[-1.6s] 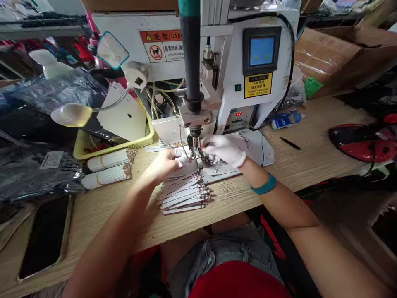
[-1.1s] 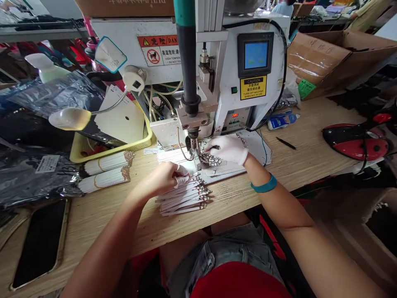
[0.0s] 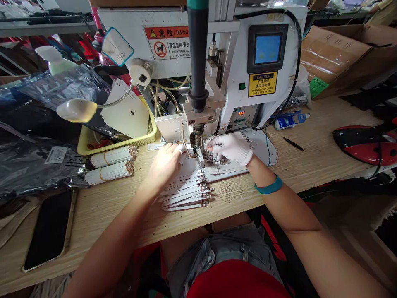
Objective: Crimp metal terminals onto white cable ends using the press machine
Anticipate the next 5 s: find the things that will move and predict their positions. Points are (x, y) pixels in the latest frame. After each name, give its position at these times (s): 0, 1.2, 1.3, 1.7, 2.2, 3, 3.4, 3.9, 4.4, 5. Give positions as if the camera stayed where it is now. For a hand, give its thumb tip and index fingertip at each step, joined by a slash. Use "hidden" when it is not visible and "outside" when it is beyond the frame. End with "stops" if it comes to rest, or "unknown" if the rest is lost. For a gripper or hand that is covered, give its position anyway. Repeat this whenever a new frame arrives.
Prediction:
white cable strip: hidden (187, 158) (186, 158) (187, 158) (187, 156) (187, 156) (188, 175) hidden hidden hidden
small metal terminal: hidden (208, 147) (206, 148) (200, 153) (200, 151) (200, 152) (202, 173) hidden hidden hidden
left hand: (180, 156)/(184, 156) (193, 162)/(190, 165) (192, 162)/(189, 165) (193, 162)/(187, 166) (187, 162)/(185, 165) (188, 161)/(185, 165) (186, 174)/(188, 175) (181, 158)/(185, 157) (188, 159)/(187, 158) (188, 162)/(186, 165)

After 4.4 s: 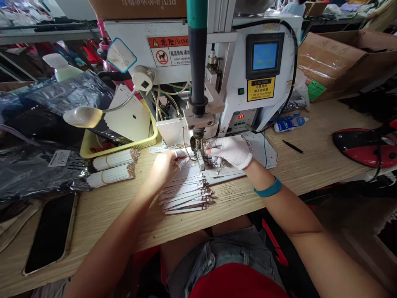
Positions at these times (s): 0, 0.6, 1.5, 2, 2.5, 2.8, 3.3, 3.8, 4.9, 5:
white cable strip: (184, 159) (187, 160) (187, 159) (187, 168) hidden hidden hidden hidden hidden hidden
small metal terminal: (206, 152) (200, 155) (200, 155) (201, 167) hidden hidden hidden hidden hidden hidden
small metal terminal: hidden hidden hidden hidden hidden hidden (209, 149) (206, 154) (201, 155) (200, 155)
left hand: (188, 162)/(187, 161) (188, 165)/(187, 168) (185, 166)/(187, 166) (186, 173)/(186, 174) (181, 165)/(183, 167) (177, 163)/(178, 168) (178, 169)/(181, 174) (179, 169)/(186, 169) (186, 165)/(183, 167) (185, 166)/(184, 167)
right hand: (206, 154)/(207, 151) (203, 157)/(203, 154) (204, 157)/(203, 153) (211, 148)/(208, 146) (208, 153)/(204, 154) (210, 148)/(206, 149) (210, 145)/(209, 148) (206, 155)/(206, 154) (203, 157)/(203, 154) (203, 157)/(204, 154)

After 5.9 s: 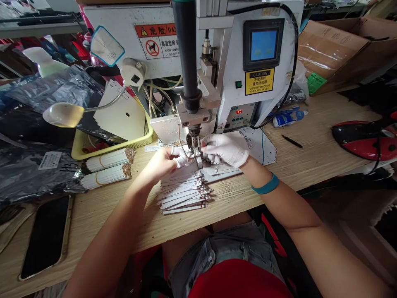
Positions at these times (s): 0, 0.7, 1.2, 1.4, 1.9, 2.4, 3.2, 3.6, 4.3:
white cable strip: hidden (182, 189) (181, 188) (182, 188) (180, 167) (184, 157) (186, 158) (185, 158) (183, 173)
small metal terminal: hidden hidden hidden hidden hidden (201, 150) (197, 153) (198, 153) (197, 174)
left hand: (185, 163)/(183, 167) (176, 166)/(180, 167) (180, 164)/(183, 164) (178, 163)/(176, 169) (178, 167)/(179, 171) (184, 163)/(181, 168) (184, 165)/(182, 166) (184, 164)/(181, 165) (184, 175)/(183, 176)
right hand: (203, 150)/(203, 147) (206, 157)/(204, 155) (206, 155)/(202, 154) (210, 149)/(204, 148) (207, 160)/(206, 160) (205, 151)/(201, 149) (199, 153)/(201, 150) (199, 153)/(201, 150) (215, 145)/(214, 145)

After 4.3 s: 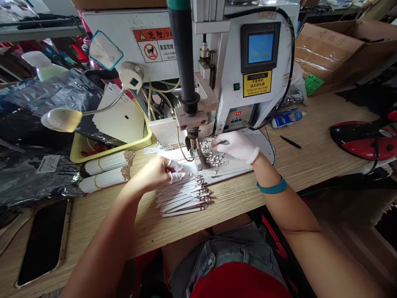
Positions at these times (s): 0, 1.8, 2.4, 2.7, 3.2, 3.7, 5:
white cable strip: hidden hidden (183, 159) (183, 159) (177, 166) (174, 178) hidden
small metal terminal: hidden (197, 154) (197, 155) (197, 155) (191, 161) hidden hidden
right hand: (214, 147)/(213, 147) (200, 157)/(200, 154) (200, 156)/(200, 153) (199, 156)/(200, 153) (200, 157)/(202, 153) (202, 162)/(202, 158) (201, 155)/(199, 153)

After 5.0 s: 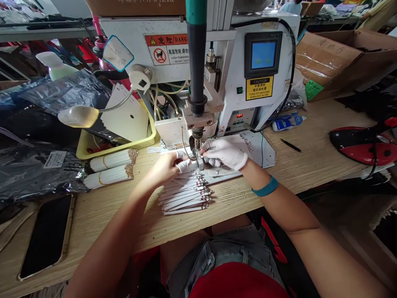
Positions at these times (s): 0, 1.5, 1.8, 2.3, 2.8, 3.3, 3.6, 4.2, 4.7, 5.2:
white cable strip: (186, 161) (186, 159) (184, 176) hidden hidden hidden hidden hidden hidden hidden
white cable strip: hidden hidden hidden hidden hidden (185, 160) (187, 160) (187, 159) (187, 159) (184, 176)
small metal terminal: (200, 155) (200, 155) (198, 175) hidden hidden hidden hidden hidden hidden hidden
small metal terminal: hidden hidden hidden hidden (210, 156) (200, 156) (199, 155) (199, 154) (200, 155) (199, 174)
left hand: (187, 164)/(186, 167) (186, 165)/(184, 168) (182, 175)/(182, 176) (179, 160)/(181, 162) (180, 159)/(186, 159) (184, 164)/(184, 168) (186, 166)/(183, 167) (186, 165)/(182, 166) (187, 165)/(182, 167) (182, 174)/(182, 175)
right hand: (204, 155)/(202, 153) (205, 152)/(205, 150) (218, 156)/(216, 156) (210, 154)/(211, 155) (210, 154)/(211, 153) (202, 157)/(202, 154) (201, 157)/(203, 154) (201, 157)/(203, 153) (202, 157)/(203, 153) (214, 146)/(211, 146)

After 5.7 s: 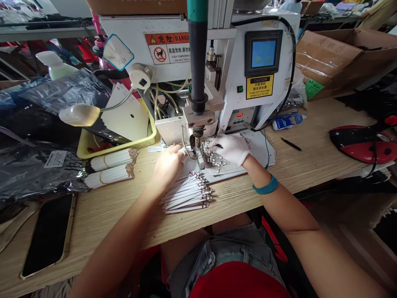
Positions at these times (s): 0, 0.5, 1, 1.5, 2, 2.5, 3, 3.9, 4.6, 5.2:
white cable strip: hidden (182, 157) (184, 160) (184, 162) (185, 158) (187, 159) (186, 162) (185, 168) hidden hidden
small metal terminal: hidden (209, 147) (205, 149) (204, 151) (201, 153) (199, 154) (199, 154) (200, 166) hidden hidden
left hand: (179, 160)/(184, 160) (180, 159)/(183, 161) (186, 160)/(185, 161) (180, 164)/(184, 165) (185, 159)/(183, 166) (190, 161)/(187, 166) unknown
right hand: (212, 147)/(211, 149) (209, 145)/(207, 145) (206, 150)/(205, 148) (206, 151)/(204, 148) (204, 152)/(203, 150) (202, 155)/(200, 152) (202, 155)/(202, 151) (210, 144)/(210, 141) (213, 145)/(209, 144) (212, 147)/(213, 148)

